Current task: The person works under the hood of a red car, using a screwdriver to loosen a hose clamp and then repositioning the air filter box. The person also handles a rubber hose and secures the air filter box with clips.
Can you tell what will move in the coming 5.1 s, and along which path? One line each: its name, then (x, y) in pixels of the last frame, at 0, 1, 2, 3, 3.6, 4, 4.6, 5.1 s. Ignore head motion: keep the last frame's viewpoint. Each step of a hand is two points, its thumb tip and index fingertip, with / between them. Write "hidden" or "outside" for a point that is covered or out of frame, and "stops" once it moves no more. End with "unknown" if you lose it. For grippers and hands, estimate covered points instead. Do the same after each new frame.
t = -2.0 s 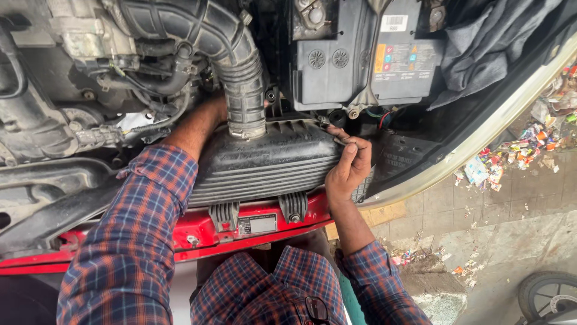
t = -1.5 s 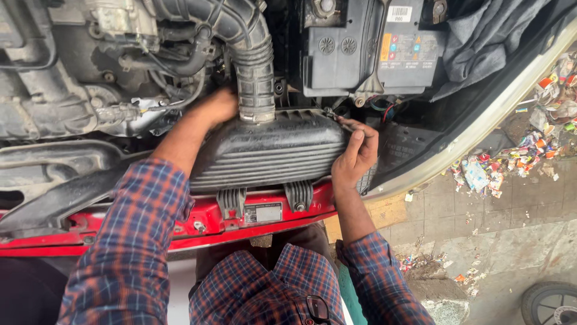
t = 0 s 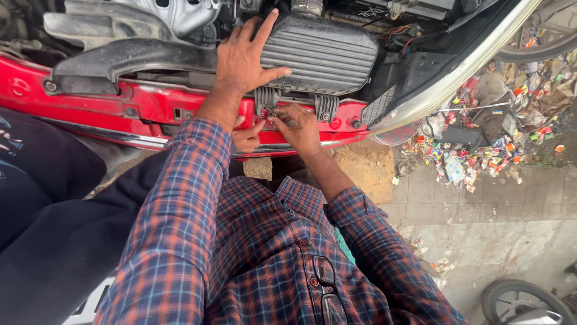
left hand: (288, 76)/(273, 11) (290, 74)/(272, 9) (288, 74)/(271, 11) (240, 82)/(235, 48) (240, 81)/(235, 45) (240, 79)/(235, 42) (239, 81)/(234, 45) (241, 81)/(237, 46)
right hand: (272, 120)/(277, 111) (265, 113)/(270, 105) (262, 116)/(269, 106) (262, 115)/(274, 109) (261, 114)/(270, 105) (261, 114)/(268, 105) (259, 114)/(270, 107) (264, 116)/(268, 103)

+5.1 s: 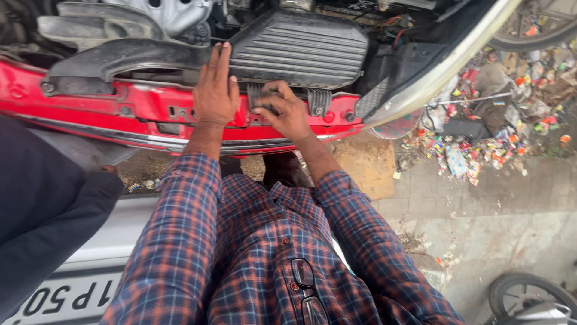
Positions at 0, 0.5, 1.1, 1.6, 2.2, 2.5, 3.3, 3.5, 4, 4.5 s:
black ribbed air filter box: (299, 50) (296, 51) (299, 52) (299, 51) (299, 51) (292, 51) (292, 51) (292, 51) (288, 43) (291, 47)
left hand: (230, 78)/(225, 43) (229, 78)/(222, 44) (229, 80)/(219, 45) (229, 80)/(220, 44) (230, 82)/(217, 45) (199, 83)/(163, 42) (187, 81)/(178, 46) (187, 77)/(185, 45) (247, 41)/(233, 21) (255, 36)/(237, 18)
right hand: (253, 111)/(256, 99) (250, 109)/(260, 103) (248, 111)/(253, 104) (248, 111)/(259, 104) (248, 111)/(252, 105) (248, 113)/(254, 104) (258, 113)/(264, 105) (260, 111)/(267, 99) (369, 43)/(364, 31) (342, 49)/(345, 50)

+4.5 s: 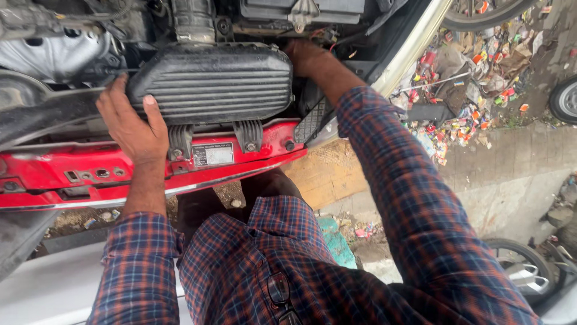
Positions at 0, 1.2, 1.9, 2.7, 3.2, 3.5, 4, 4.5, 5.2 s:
short grey rubber hose: hidden hidden hidden (307, 57) (361, 56) (343, 43) (324, 52) (310, 59) (308, 60)
black ribbed air filter box: (213, 84) (217, 86) (221, 87) (230, 100) stops
right hand: (286, 62)/(290, 60) (294, 72)/(287, 50) (303, 81)/(301, 64) (319, 70)/(312, 40) (359, 73)/(391, 28) (411, 68)/(437, 50) (407, 72)/(418, 60) (401, 75)/(413, 61) (399, 75)/(408, 63)

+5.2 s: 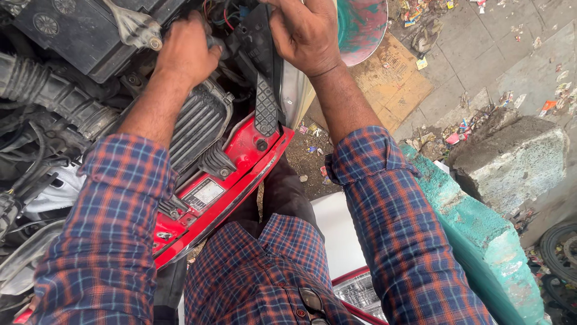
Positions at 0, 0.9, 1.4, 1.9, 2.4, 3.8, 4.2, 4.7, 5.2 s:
short grey rubber hose: (216, 47) hidden hidden hidden hidden (105, 111) (113, 97) (218, 45) hidden
left hand: (217, 52)/(203, 30) (224, 56)/(216, 46) (228, 64)/(229, 57) (233, 67)/(231, 55) (235, 65)/(228, 49) (120, 120)/(103, 86) (117, 107)/(99, 73) (210, 61)/(204, 47) (218, 51)/(218, 48)
right hand: (281, 10)/outside (283, 16)/(270, 2) (285, 16)/(271, 7) (282, 20)/(269, 7) (284, 21)/(268, 5) (279, 1)/outside (286, 1)/outside (287, 8)/outside (284, 15)/outside

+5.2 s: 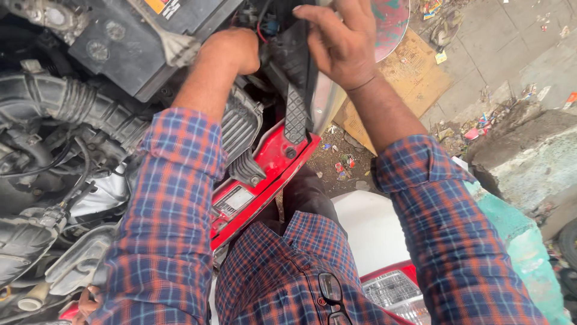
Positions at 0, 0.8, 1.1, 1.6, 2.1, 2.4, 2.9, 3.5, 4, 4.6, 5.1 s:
left hand: (244, 61)/(244, 58) (249, 74)/(237, 56) (249, 65)/(238, 54) (246, 62)/(239, 49) (257, 92)/(254, 69) (258, 83)/(251, 64) (259, 75)/(259, 66) (256, 79)/(257, 70) (256, 91)/(252, 64) (263, 78)/(261, 67) (254, 70)/(254, 67)
right hand: (320, 26)/(303, 12) (320, 33)/(307, 18) (314, 31)/(303, 17) (311, 36)/(303, 21) (315, 36)/(305, 23) (316, 35)/(303, 25) (315, 36)/(304, 26) (318, 35)/(305, 26) (316, 33)/(304, 25) (315, 35)/(303, 25) (320, 37)/(309, 29)

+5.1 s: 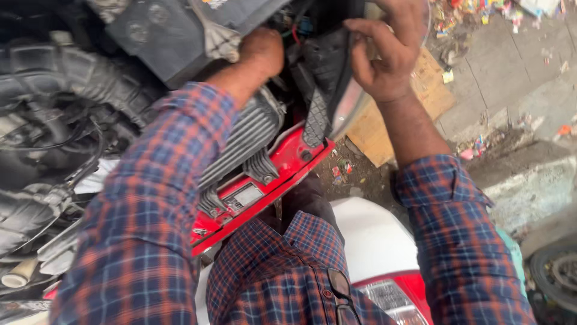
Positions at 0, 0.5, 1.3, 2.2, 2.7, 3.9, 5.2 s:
short grey rubber hose: hidden hidden hidden (262, 133) (316, 126) (313, 116) (309, 89)
black ribbed air filter box: (248, 131) (248, 131) (248, 131) (248, 131) (248, 131) (248, 131) (211, 143)
left hand: (273, 55)/(273, 52) (274, 53)/(273, 47) (270, 50)/(269, 44) (240, 133)/(227, 105) (274, 131)/(292, 123) (297, 134)/(287, 107) (199, 110)/(180, 101)
right hand: (363, 37)/(355, 27) (363, 28)/(350, 17) (350, 21)/(338, 9) (309, 154)/(303, 108) (326, 150)/(328, 115) (316, 137)/(307, 99) (306, 88)/(300, 48)

